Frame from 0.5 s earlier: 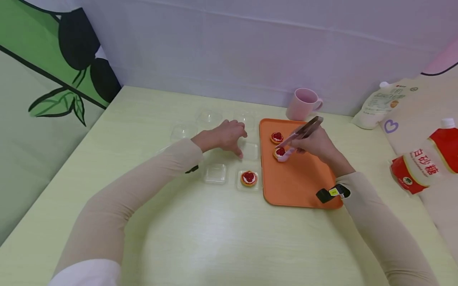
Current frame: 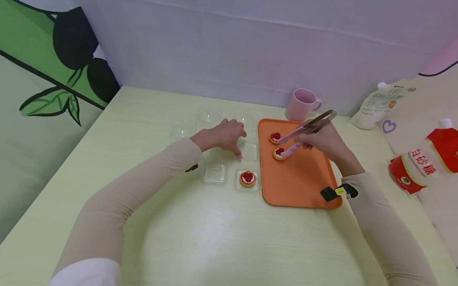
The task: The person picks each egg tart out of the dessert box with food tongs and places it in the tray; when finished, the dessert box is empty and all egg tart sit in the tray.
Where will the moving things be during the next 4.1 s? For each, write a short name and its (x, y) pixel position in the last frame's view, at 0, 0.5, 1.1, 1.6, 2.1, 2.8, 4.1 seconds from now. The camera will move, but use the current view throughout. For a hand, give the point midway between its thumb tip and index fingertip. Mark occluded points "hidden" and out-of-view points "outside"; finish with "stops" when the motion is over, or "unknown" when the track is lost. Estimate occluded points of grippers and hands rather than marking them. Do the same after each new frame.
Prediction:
pink-tipped metal food tongs: (306, 131) (300, 135) (269, 156) (270, 157) (286, 147) (331, 143) (335, 132)
egg tart with red topping: (248, 179) (248, 179) (248, 179) (251, 177) (262, 163) (305, 155) (304, 153)
left hand: (237, 148) (239, 144) (236, 178) stops
right hand: (289, 134) (280, 139) (256, 160) (253, 164) (270, 150) (313, 142) (325, 125)

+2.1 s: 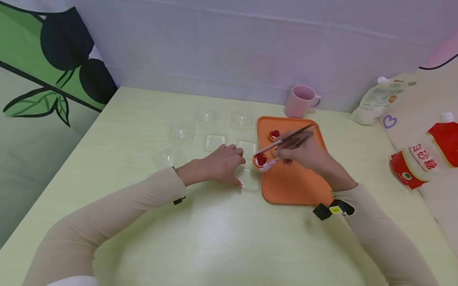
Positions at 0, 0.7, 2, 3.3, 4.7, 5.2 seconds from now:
pink-tipped metal food tongs: (285, 145) (331, 140) (335, 129) (336, 113) (352, 158) (356, 159)
egg tart with red topping: (261, 161) (305, 153) stops
right hand: (269, 148) (312, 140) (324, 122) (329, 114) (345, 158) (348, 158)

